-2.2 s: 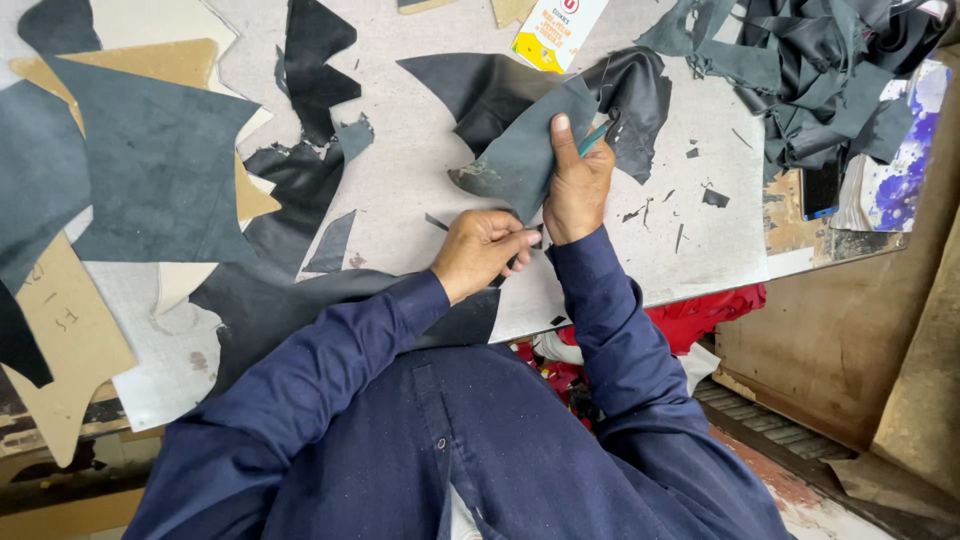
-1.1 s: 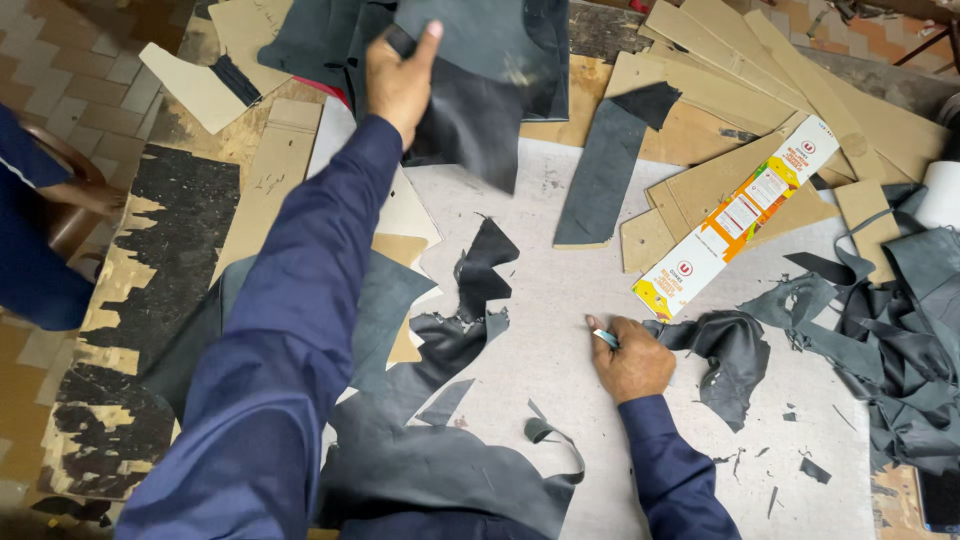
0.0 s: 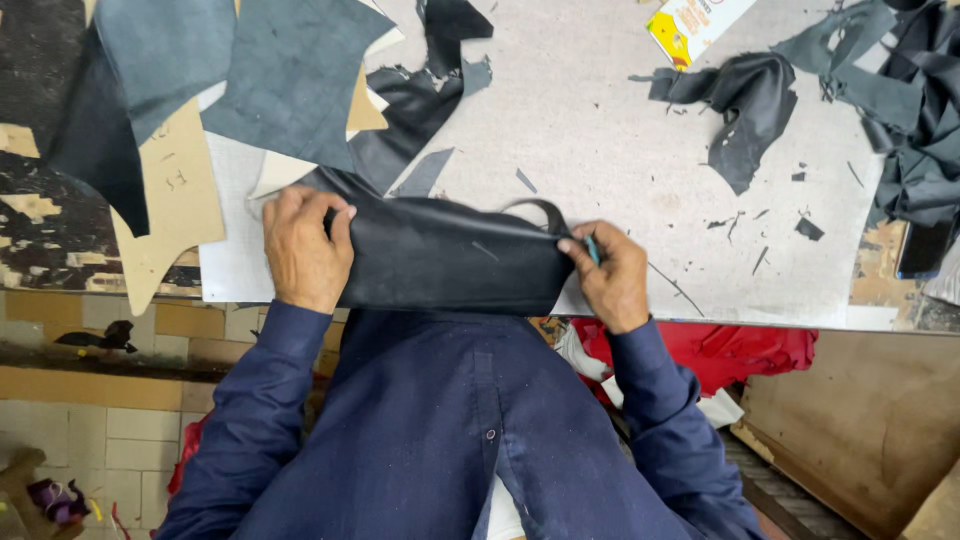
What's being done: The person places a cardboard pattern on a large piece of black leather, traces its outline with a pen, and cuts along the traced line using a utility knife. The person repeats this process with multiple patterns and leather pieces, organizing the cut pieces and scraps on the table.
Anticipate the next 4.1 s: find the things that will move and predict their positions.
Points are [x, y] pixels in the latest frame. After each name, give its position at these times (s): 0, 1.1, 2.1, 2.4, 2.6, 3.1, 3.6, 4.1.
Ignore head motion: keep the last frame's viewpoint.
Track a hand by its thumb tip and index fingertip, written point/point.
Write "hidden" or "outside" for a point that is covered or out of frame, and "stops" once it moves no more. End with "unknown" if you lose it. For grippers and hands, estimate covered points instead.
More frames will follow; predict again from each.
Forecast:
teal utility knife: [591, 247] [663, 204] [885, 124] outside [856, 120] [688, 201] [687, 228] [715, 213]
large black leather piece: [447, 255] [518, 207] [571, 170] outside [598, 35] [534, 145] [520, 190] [510, 185]
left hand: [354, 212]/[335, 201] [417, 296]/[381, 259] [408, 108]/[407, 20] outside [364, 66]/outside [414, 257]/[365, 205] [416, 310]/[389, 285] [332, 214]/[257, 194]
right hand: [563, 244]/[576, 237] [612, 201]/[650, 183] [857, 88]/[871, 84] outside [804, 91]/[858, 57] [654, 196]/[679, 173] [646, 227]/[654, 212] [545, 181]/[628, 122]

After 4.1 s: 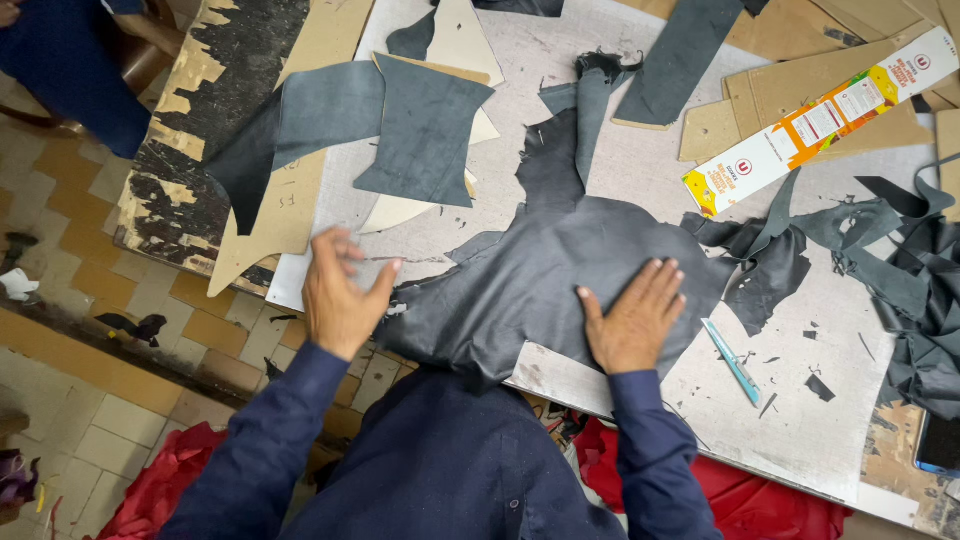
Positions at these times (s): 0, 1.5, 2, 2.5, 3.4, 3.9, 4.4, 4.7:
grey hourglass leather panel with cardboard backing: [425, 131] [349, 124] [373, 125] [385, 133] stops
tapered cardboard pattern with notched end: [762, 143] [762, 143] [762, 143] [772, 151] [803, 162] [827, 140] [891, 271] [626, 307]
white and orange printed carton strip: [822, 120] [822, 120] [822, 120] [822, 120] [792, 137] [808, 116] [690, 109] [690, 109]
long curved cardboard pattern: [777, 97] [777, 97] [777, 97] [777, 97] [791, 106] [796, 111] [778, 138] [778, 138]
left hand: [397, 265]/[346, 234] [326, 143]/[314, 120] [348, 144]/[314, 138] [553, 322]/[554, 283] [551, 343]/[553, 304] [551, 342]/[552, 305] [548, 340]/[553, 292] [519, 338]/[515, 246]
right hand: [579, 287]/[660, 257] [585, 270]/[664, 240] [606, 274]/[676, 242] [889, 118]/[897, 153] [902, 158]/[943, 175] [957, 140]/[951, 146] outside [726, 373]/[740, 387]

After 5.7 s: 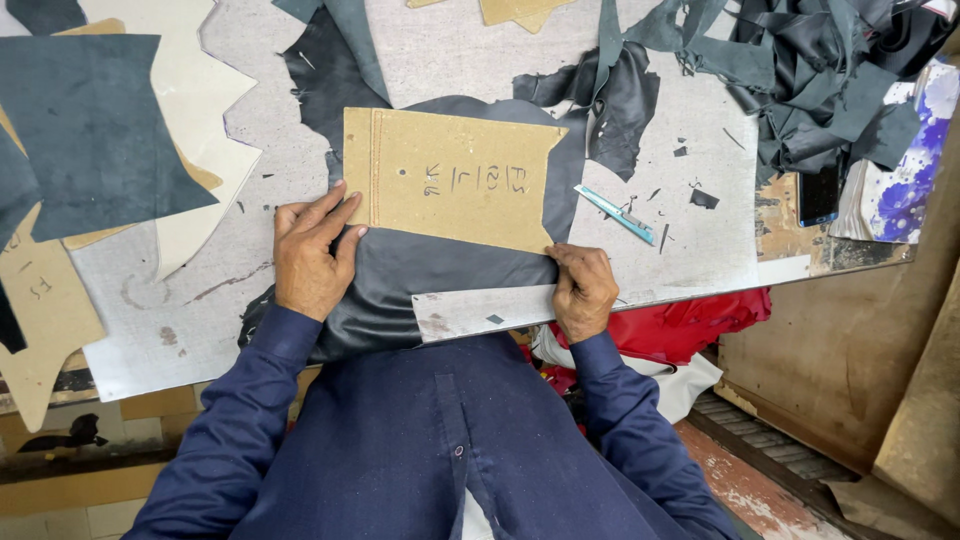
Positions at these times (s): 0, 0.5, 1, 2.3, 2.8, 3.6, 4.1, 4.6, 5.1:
large black leather piece: [420, 252] [420, 252] [420, 252] [420, 252] [420, 252] [361, 224] [401, 249] stops
tapered cardboard pattern with notched end: [450, 177] [449, 175] [448, 178] [450, 175] [430, 174] [430, 174] [430, 174] [448, 178] [450, 179]
crumpled black leather scrap: [621, 108] [621, 108] [621, 108] [600, 74] [612, 100] stops
left hand: [364, 231]/[356, 197] [361, 230]/[356, 201] [356, 234]/[355, 206] [497, 200]/[543, 163] [490, 233]/[460, 150] [495, 237]/[469, 136] [466, 237]/[457, 145] [367, 247]/[382, 144] [349, 251]/[319, 97]
right hand: [565, 260]/[554, 252] [559, 259]/[559, 242] [544, 261]/[557, 242] [578, 104]/[586, 98] [352, 55]/outside outside outside [556, 255]/[552, 241] [562, 258]/[562, 249]

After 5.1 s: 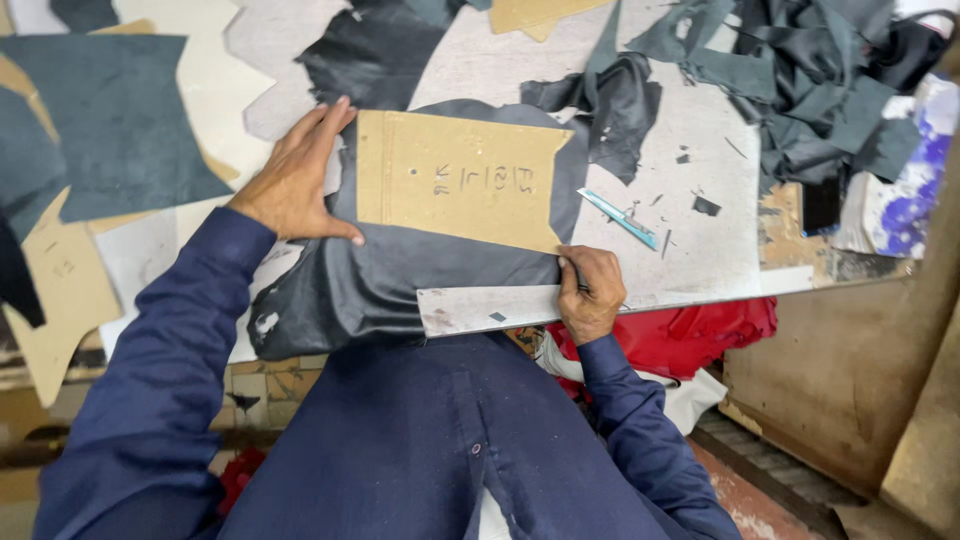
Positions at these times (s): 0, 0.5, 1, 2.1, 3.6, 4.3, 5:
tapered cardboard pattern with notched end: [461, 179] [464, 179] [463, 175] [464, 177] [487, 171] [449, 169] [440, 170]
left hand: [360, 246]/[338, 97] [354, 235]/[328, 78] [360, 231]/[333, 83] [363, 234]/[350, 101] [402, 253]/[360, 202] [354, 244]/[362, 210] [292, 264]/[267, 256]
right hand: [567, 259]/[567, 250] [562, 259]/[561, 245] [564, 257]/[556, 249] [561, 256]/[563, 240] [483, 216]/[487, 203] [492, 248]/[506, 202] [499, 241]/[506, 207]

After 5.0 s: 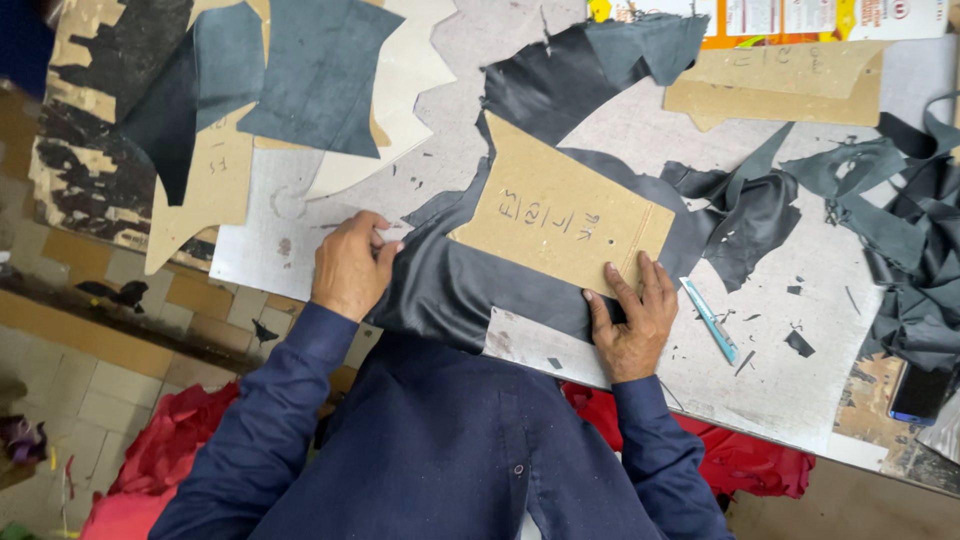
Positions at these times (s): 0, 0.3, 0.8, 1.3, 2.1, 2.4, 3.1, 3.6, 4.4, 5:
large black leather piece: [502, 282] [503, 281] [504, 283] [504, 283] [505, 285] [508, 284] [527, 284] stops
small triangular leather scrap: [432, 208] [432, 208] [434, 207] [264, 282] hidden hidden [257, 275] stops
left hand: [398, 242]/[381, 227] [425, 249]/[401, 253] [428, 213]/[421, 187] [286, 231]/[268, 212] [491, 85]/[491, 68] [489, 83]/[483, 63] [488, 158]/[456, 64] [503, 182]/[490, 129] [499, 185]/[494, 132] [547, 262]/[522, 151]
right hand: [588, 298]/[609, 270] [586, 297]/[608, 270] [585, 296]/[608, 270] [586, 297]/[608, 271] [585, 297]/[608, 269] [586, 299]/[609, 273] [591, 297]/[610, 269] [589, 295]/[610, 267] [589, 295]/[614, 266] [596, 293]/[633, 264]

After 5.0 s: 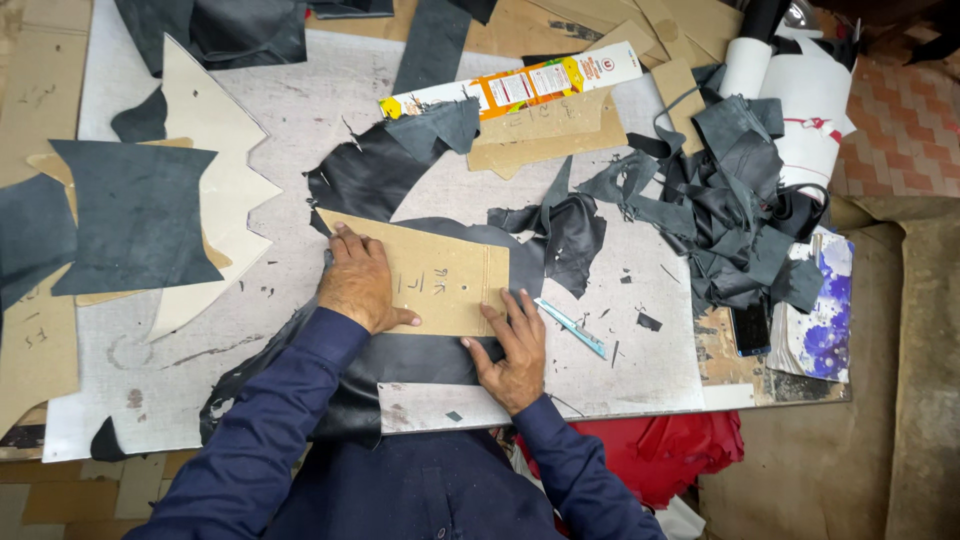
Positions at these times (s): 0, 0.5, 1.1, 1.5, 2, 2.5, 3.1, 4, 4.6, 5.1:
teal utility knife: [571, 327] [571, 327] [571, 327] [571, 327] [571, 327] [571, 327] [551, 313] [606, 198] [444, 191] [327, 210]
white and orange printed carton strip: [514, 89] [514, 89] [509, 82] [514, 74] [490, 34] stops
long curved cardboard pattern: [540, 123] [540, 123] [540, 123] [540, 123] [545, 88] [535, 92] stops
flat cardboard pattern with pointed tab: [547, 148] [547, 148] [547, 148] [547, 148] [539, 140] [542, 128] stops
crumpled black leather scrap: [571, 239] [571, 239] [571, 239] [571, 239] [571, 239] [571, 239] [571, 239] [571, 243] [603, 193] [603, 193]
left hand: [416, 327]/[361, 238] [427, 322]/[365, 230] [429, 324]/[366, 231] [429, 325]/[366, 233] [430, 323]/[366, 233] [430, 322]/[369, 239] [411, 311]/[367, 232] [424, 327]/[390, 228] [409, 308]/[343, 227] [413, 302]/[340, 220]
right hand: [464, 340]/[483, 304] [441, 229]/[462, 164] [448, 133]/[440, 69] [477, 66]/[462, 52] [512, 195]/[478, 99] [514, 181]/[521, 153] [570, 302]/[574, 287] [581, 204]/[596, 203] [452, 197]/[441, 180] [343, 218]/[337, 206]

